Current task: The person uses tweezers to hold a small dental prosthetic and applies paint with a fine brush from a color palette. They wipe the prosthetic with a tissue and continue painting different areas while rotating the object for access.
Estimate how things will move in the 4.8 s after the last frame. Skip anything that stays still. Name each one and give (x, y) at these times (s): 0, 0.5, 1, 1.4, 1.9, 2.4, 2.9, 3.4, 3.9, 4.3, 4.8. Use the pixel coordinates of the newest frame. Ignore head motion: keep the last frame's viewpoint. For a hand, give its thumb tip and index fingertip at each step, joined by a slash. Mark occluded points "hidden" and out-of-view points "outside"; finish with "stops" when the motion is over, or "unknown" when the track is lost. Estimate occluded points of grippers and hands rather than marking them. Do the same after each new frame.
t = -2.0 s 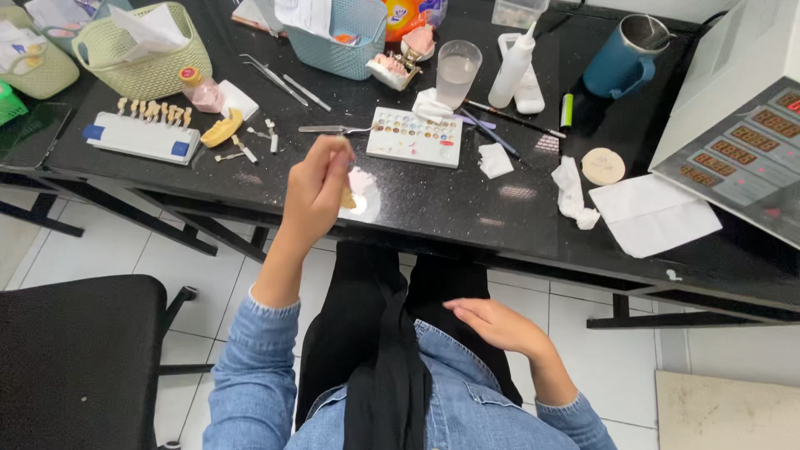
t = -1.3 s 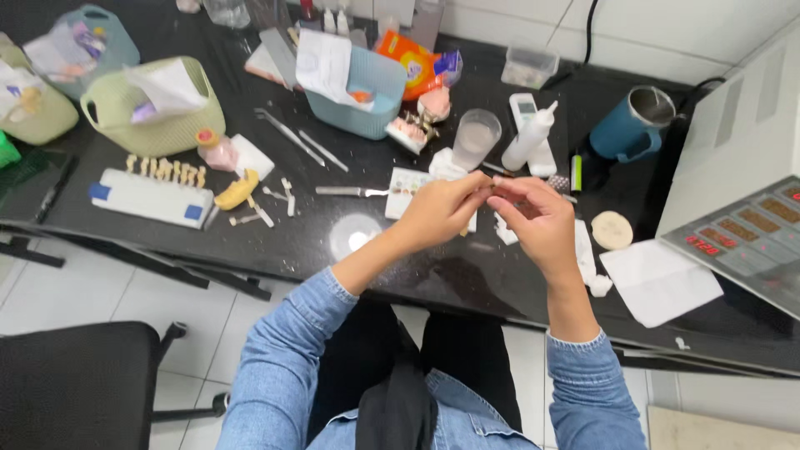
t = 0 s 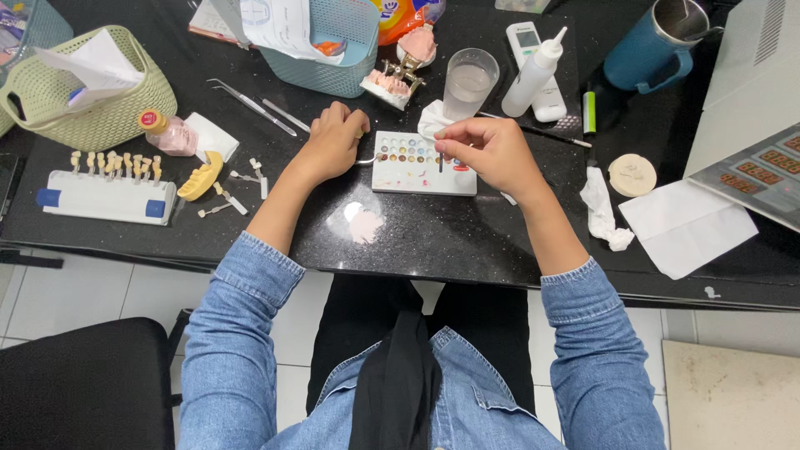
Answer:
metal tweezers gripping a dental crown: (364, 161) (364, 161) (343, 160) (352, 131) (424, 178) (441, 175) (444, 197) (442, 187) (440, 187) (440, 188) (433, 190)
tooth shade tab on a metal stick: (441, 160) (445, 152) (462, 139) (464, 140) (463, 153) (457, 166) (448, 163) (446, 163) (442, 165) stops
left hand: (354, 139)/(366, 129) (370, 130)/(366, 124) (337, 164)/(333, 158) (343, 155)/(338, 147) (425, 166)/(436, 150) (446, 183)/(447, 172) (449, 186)/(448, 186) (447, 179)/(452, 188) stops
right hand: (443, 146)/(442, 140) (451, 138)/(450, 131) (471, 123)/(470, 116) (472, 124)/(471, 116) (469, 135)/(468, 130) (466, 154)/(461, 150) (458, 162)/(454, 158) (456, 160)/(452, 155) (453, 162)/(448, 158) (450, 165)/(450, 165) (506, 123)/(505, 122)

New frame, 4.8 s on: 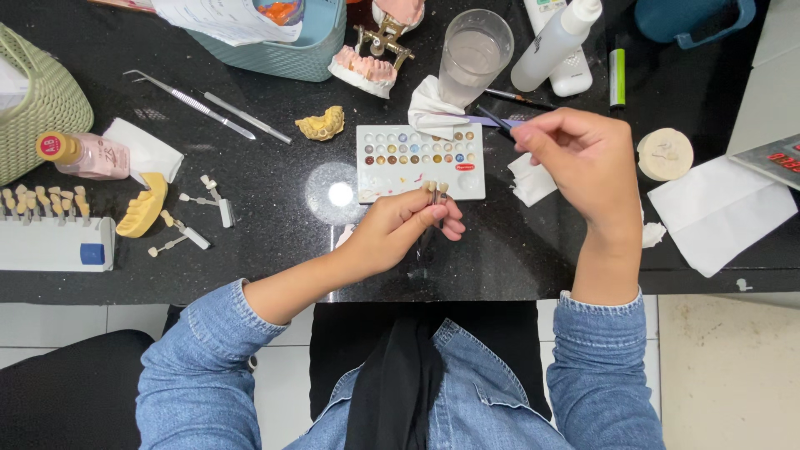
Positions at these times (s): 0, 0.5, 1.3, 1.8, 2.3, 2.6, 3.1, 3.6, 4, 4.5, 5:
metal tweezers gripping a dental crown: (429, 212) (430, 211) (372, 182) (383, 178) (413, 190) (421, 197) stops
tooth shade tab on a metal stick: (440, 196) (441, 195) (383, 141) (409, 148) (431, 181) (440, 192) stops
blue fine paintbrush with a green end: (499, 122) (508, 139) (600, 79) (561, 80) (584, 98) (531, 150) (535, 154) (546, 151) (540, 149) (540, 149) (556, 138)
left hand: (442, 210)/(456, 217) (439, 210)/(455, 217) (381, 162)/(402, 174) (400, 171)/(419, 178) (419, 199)/(434, 208) (424, 209)/(439, 219) (425, 208)/(440, 219) (425, 210)/(440, 221) stops
right hand: (522, 135)/(520, 130) (518, 153)/(524, 132) (590, 61)/(610, 50) (535, 73)/(557, 60) (580, 91)/(595, 83) (528, 147)/(555, 134) (530, 153)/(564, 141) (529, 156)/(568, 141) (521, 155)/(560, 138) (519, 153)/(557, 136) (533, 144)/(567, 130)

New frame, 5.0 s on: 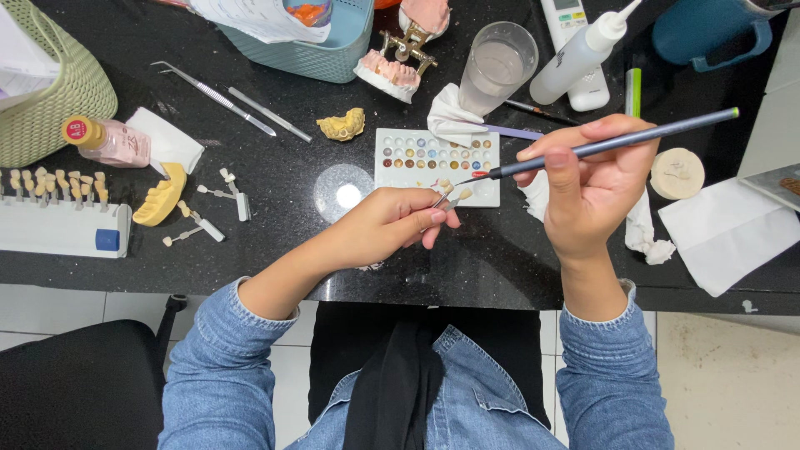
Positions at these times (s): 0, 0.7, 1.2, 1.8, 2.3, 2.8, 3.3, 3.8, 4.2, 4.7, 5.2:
blue fine paintbrush with a green end: (602, 146) (599, 156) (607, 160) (605, 162) (599, 165) (588, 169) (588, 172) (594, 101) (603, 79) (605, 57) (620, 128)
right hand: (554, 153)/(588, 140) (550, 158)/(586, 146) (551, 161)/(589, 149) (552, 163)/(591, 151) (543, 165)/(583, 150) (536, 167)/(576, 154) (538, 166)/(579, 155) (562, 92)/(579, 83) (561, 74)/(579, 64) (581, 52)/(590, 45) (554, 131)/(588, 118)

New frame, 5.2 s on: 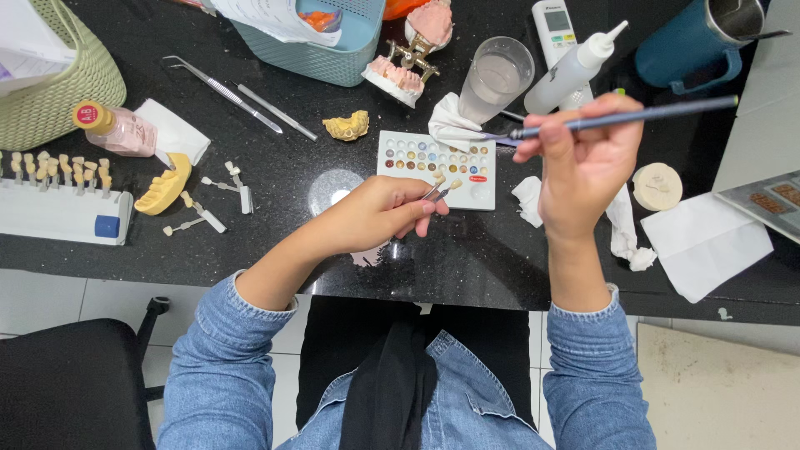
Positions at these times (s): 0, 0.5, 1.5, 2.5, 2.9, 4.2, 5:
blue fine paintbrush with a green end: (615, 119) (567, 158) (578, 159) (564, 158) (573, 154) stops
right hand: (553, 122)/(585, 110) (487, 171)/(521, 148) (496, 168)/(531, 146) (491, 165)/(525, 141) (490, 165)/(525, 142) (500, 160)/(531, 145) (500, 160)/(531, 141)

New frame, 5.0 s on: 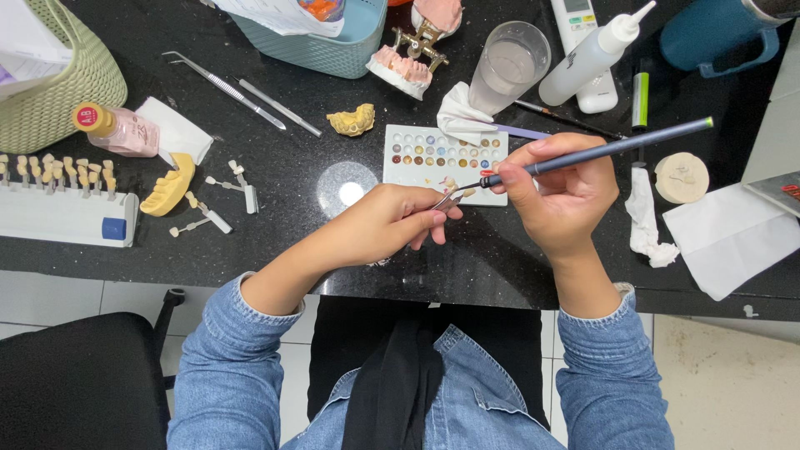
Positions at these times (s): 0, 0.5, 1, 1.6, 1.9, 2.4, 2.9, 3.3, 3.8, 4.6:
metal tweezers gripping a dental crown: (440, 202) (439, 204) (438, 204) (403, 182) (389, 194) (393, 206) (379, 202) (377, 227) (363, 308) (328, 229)
tooth shade tab on a metal stick: (458, 199) (457, 200) (457, 201) (422, 165) (419, 159) (427, 164) (415, 161) (405, 184) (378, 286) (341, 175)
blue fine paintbrush with a green end: (588, 154) (595, 153) (625, 134) (542, 129) (554, 135) stops
large white tissue sheet: (730, 239) (730, 239) (730, 239) (730, 239) (730, 239) (753, 252) (770, 329) (695, 441) (584, 325) (490, 397)
left hand: (440, 218)/(457, 220) (441, 220)/(458, 220) (438, 222)/(458, 223) (418, 188)/(434, 183) (413, 183)/(428, 181) (420, 189)/(434, 186) (408, 186)/(421, 179) (399, 211)/(411, 200) (375, 305)/(389, 292) (345, 200)/(353, 192)
right hand: (510, 164)/(544, 143) (511, 166)/(546, 142) (544, 141)/(570, 129) (538, 160)/(550, 146) (563, 155)/(569, 146) (667, 240)/(676, 239) outside outside/(705, 410) (571, 330)/(567, 333) (537, 407)/(538, 407)

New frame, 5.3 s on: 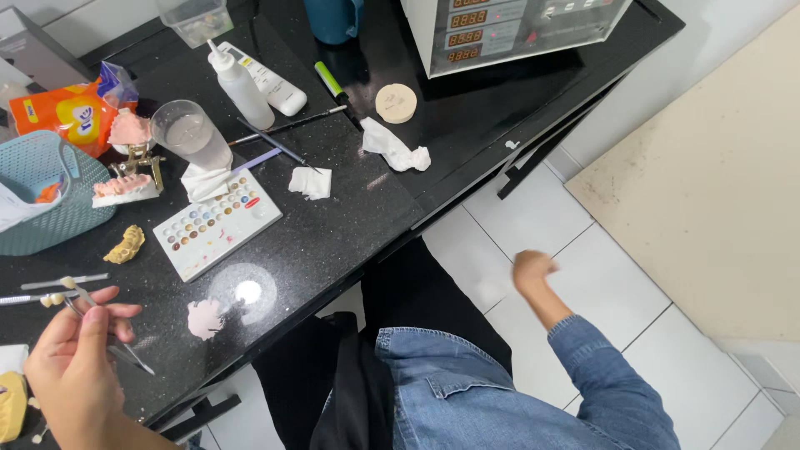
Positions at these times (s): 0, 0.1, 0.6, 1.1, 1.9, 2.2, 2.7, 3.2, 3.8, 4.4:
metal tweezers gripping a dental crown: (108, 335) (104, 338) (117, 332) (115, 334) (119, 339) (184, 323) (333, 299) (346, 297) (299, 303) (184, 252)
tooth shade tab on a metal stick: (80, 292) (74, 297) (97, 286) (92, 288) (98, 294) (179, 284) (343, 288) (329, 288) (311, 289) hidden
large white tissue sheet: (569, 274) (586, 264) (426, 311) (440, 306) (392, 332) (387, 301) (370, 287) (364, 276) (324, 271) (204, 254)
left hand: (99, 311)/(113, 299) (95, 313)/(109, 303) (114, 301)/(127, 292) (111, 302)/(124, 291) (119, 307)/(130, 298) (189, 301)/(201, 287) (339, 307)/(355, 301) (353, 299)/(361, 311) (308, 307)/(322, 298) (198, 267)/(207, 257)
right hand: (502, 280)/(511, 277) (534, 264)/(539, 259) (470, 286)/(454, 282) (455, 291)/(447, 282) (405, 340)/(400, 334) (377, 287)/(369, 275) (387, 264)/(378, 251) (367, 278)/(355, 272) (337, 224)/(330, 225) (194, 246)/(176, 229)

